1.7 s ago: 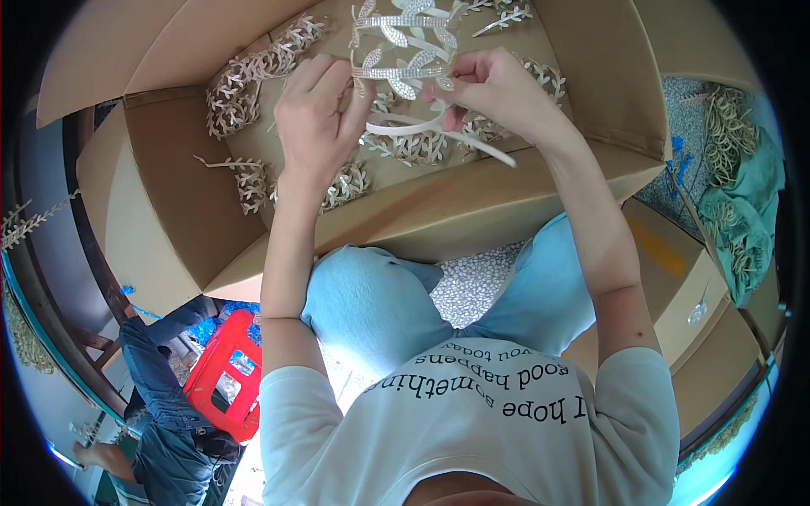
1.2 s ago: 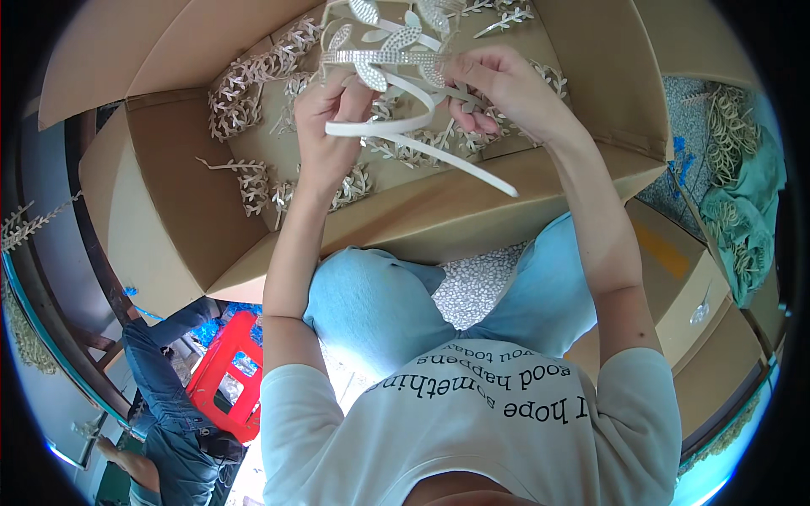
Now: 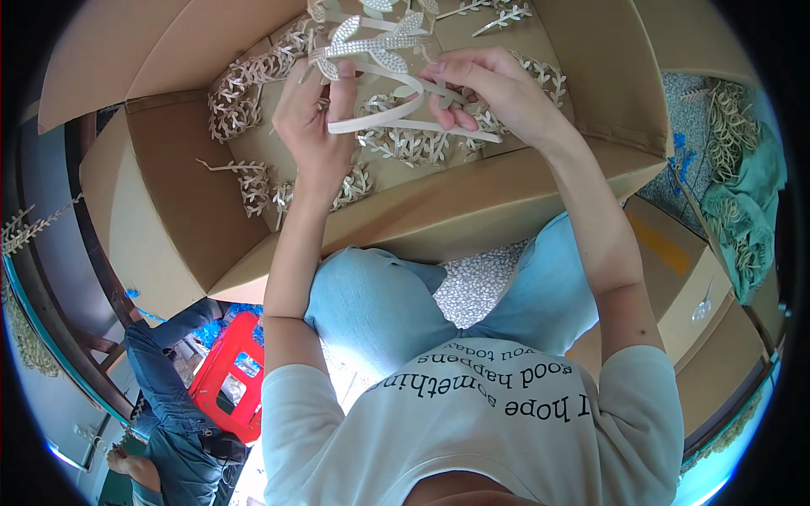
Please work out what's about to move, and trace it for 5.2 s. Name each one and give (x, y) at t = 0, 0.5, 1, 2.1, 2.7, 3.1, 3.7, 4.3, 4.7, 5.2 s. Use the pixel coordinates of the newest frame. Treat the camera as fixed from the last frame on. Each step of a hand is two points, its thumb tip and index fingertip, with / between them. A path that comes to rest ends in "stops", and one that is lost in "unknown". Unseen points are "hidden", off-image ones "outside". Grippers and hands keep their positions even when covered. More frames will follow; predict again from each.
coiled gold leaf strip: (373, 48) (405, 58) (392, 50) (424, 56) (437, 46) (410, 39) (372, 47) (409, 56) (391, 58) (336, 48)
left hand: (346, 68)/(348, 69) (362, 79)/(348, 80) (372, 81)/(376, 83) (367, 83)/(358, 74) (318, 72)/(357, 57) (385, 70)/(392, 71) (342, 66)/(341, 63) (373, 74)/(361, 59) (365, 77)/(377, 73) (334, 63)/(346, 69)
right hand: (434, 69)/(412, 88) (422, 94)/(421, 104) (435, 83)/(432, 98) (429, 98)/(433, 102) (435, 82)/(430, 82) (422, 80)/(419, 94) (424, 80)/(420, 101) (415, 93)/(408, 99) (429, 87)/(422, 93) (429, 83)/(412, 90)

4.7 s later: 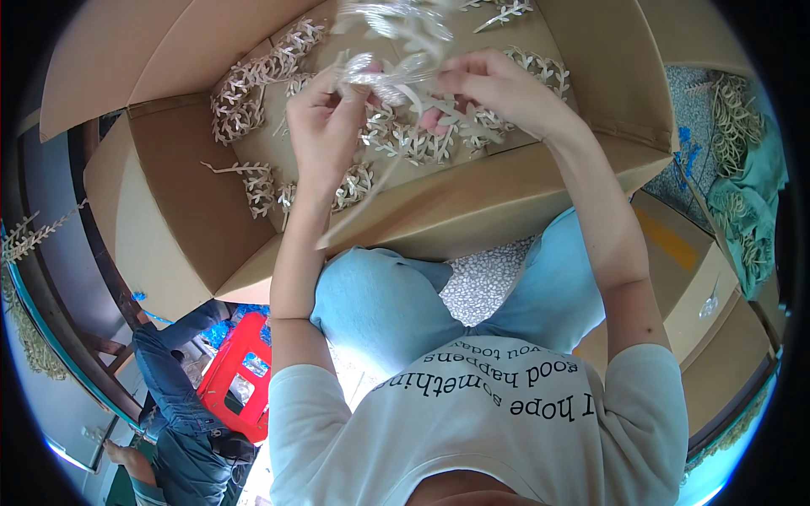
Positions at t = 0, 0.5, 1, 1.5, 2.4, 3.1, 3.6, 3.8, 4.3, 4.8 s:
coiled gold leaf strip: (392, 57) (337, 48) (337, 49) (356, 57) (414, 72) (451, 106) (451, 107) (463, 99) stops
left hand: (367, 77)/(379, 72) (335, 63)/(347, 68) (335, 64)/(348, 69) (339, 70)/(347, 73) (400, 88)/(404, 107) (438, 121)/(440, 143) (437, 119)/(439, 142) (427, 94)/(432, 96) (436, 96)/(439, 84) (437, 94)/(446, 87)
right hand: (432, 85)/(425, 91) (431, 81)/(415, 88) (434, 83)/(419, 88) (432, 87)/(419, 91) (445, 60)/(428, 69) (435, 53)/(431, 55) (438, 53)/(430, 52) (447, 42)/(440, 40) (462, 23)/(446, 25) (453, 36)/(448, 22)

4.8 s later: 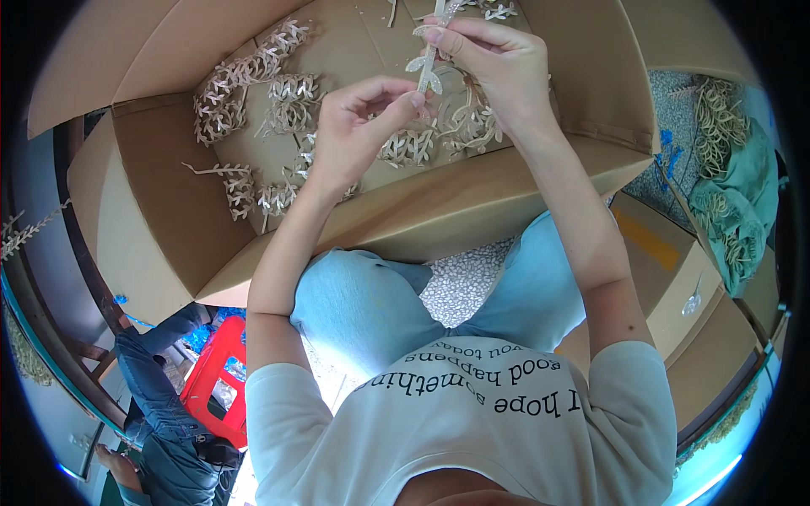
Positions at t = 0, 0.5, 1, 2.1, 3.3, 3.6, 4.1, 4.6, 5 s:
coiled gold leaf strip: (443, 99) (455, 99) (452, 103) (382, 81) (402, 68) (407, 66) (411, 62) (418, 105) (396, 68)
left hand: (417, 97)/(426, 90) (426, 91)/(437, 98) (432, 92)/(441, 102) (359, 46)/(380, 52) (394, 80)/(393, 71) (399, 81)/(387, 70) (402, 72)/(401, 63) (365, 65)/(382, 62) (384, 69)/(399, 67)
right hand: (435, 39)/(430, 25) (461, 11)/outside (461, 13)/(453, 4) (393, 92)/(394, 77) (413, 68)/(408, 65) (416, 70)/(414, 69) (419, 61)/(420, 59) (433, 53)/(427, 51) (416, 72)/(409, 59)

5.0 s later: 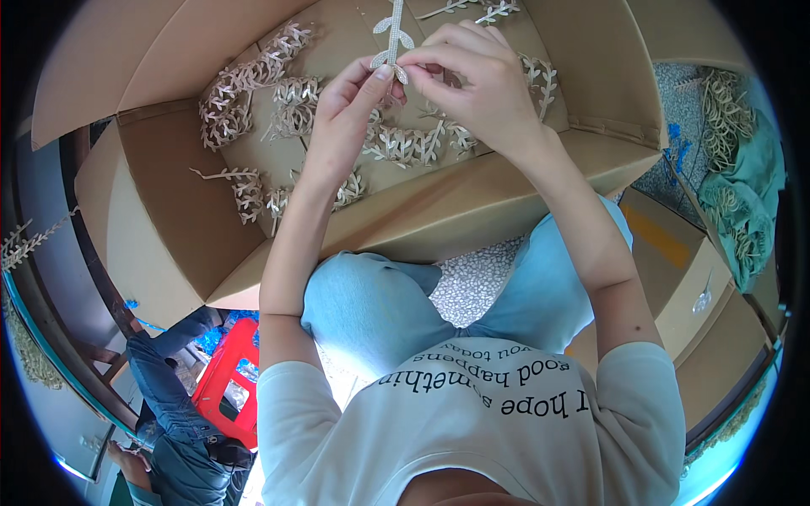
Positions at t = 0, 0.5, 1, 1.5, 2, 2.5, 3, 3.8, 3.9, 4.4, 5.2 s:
coiled gold leaf strip: (399, 70) (400, 73) (385, 79) (388, 55) (400, 74) (430, 33) (396, 19) (397, 69) (395, 76) (394, 87) hidden
coiled gold leaf strip: (292, 106) (292, 106) (292, 106) (292, 106) (292, 106) (292, 106) (292, 106) (292, 106) (292, 106) (292, 106) (269, 100)
left hand: (386, 71)/(401, 68) (399, 78)/(407, 82) (361, 63)/(380, 57) (380, 63)/(405, 52) (381, 69)/(383, 55) (391, 73)/(386, 61) (322, 65)/(324, 56) (370, 72)/(394, 71) (364, 68)/(392, 68) (309, 62)/(360, 70) (241, 115)/(241, 103)
right hand: (418, 73)/(411, 61) (430, 58)/(434, 50) (449, 42)/(456, 34) (403, 77)/(395, 75) (405, 84)/(401, 78) (416, 76)/(417, 73) (485, 30)/(479, 31) (409, 93)/(403, 82) (408, 95)/(403, 84) (414, 103)/(410, 89) (464, 34)/(457, 14)

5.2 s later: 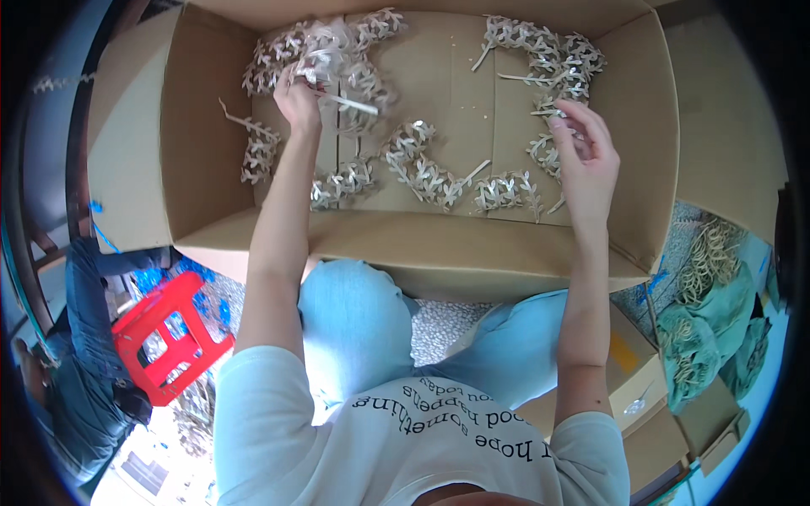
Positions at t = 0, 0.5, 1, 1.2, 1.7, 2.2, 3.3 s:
coiled gold leaf strip: (342, 76) (451, 119) (468, 139) (457, 131) (494, 159) (483, 108) (473, 92)
left hand: (301, 74)/(306, 63) (457, 112)/(477, 118) (477, 137)/(498, 155) (460, 124)/(483, 138) (479, 137)/(497, 109) (491, 152)/(495, 140) (394, 64)/(411, 69)
right hand: (559, 123)/(561, 104) (528, 128)/(533, 93) (528, 132)/(534, 97) (530, 132)/(525, 105) (527, 136)/(517, 122) (511, 131)/(518, 120) (511, 140)/(514, 130)

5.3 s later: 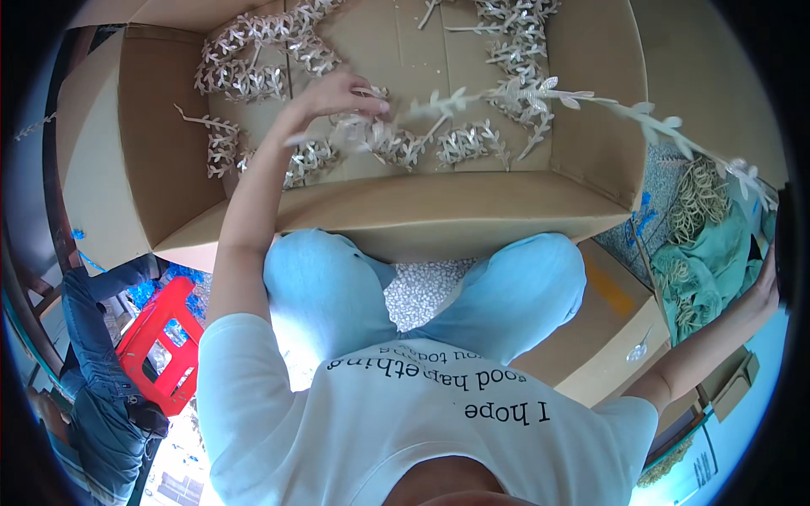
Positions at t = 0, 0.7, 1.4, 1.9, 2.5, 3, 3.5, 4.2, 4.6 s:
coiled gold leaf strip: (551, 95) (577, 206) hidden hidden outside (597, 425) (579, 379) (605, 399) (615, 385)
plain cream spiral strip: (354, 129) (412, 174) (361, 163) (478, 49) (734, 270) (697, 378) (712, 277) (690, 334) (679, 316)
left hand: (378, 108)/(364, 101) (412, 188)/(418, 183) (383, 161)/(383, 156) (445, 38)/(465, 48) (719, 305)/(737, 247) (686, 363)/(714, 317) (668, 311)/(696, 278) (593, 366)/(645, 385) (589, 351)/(648, 367)

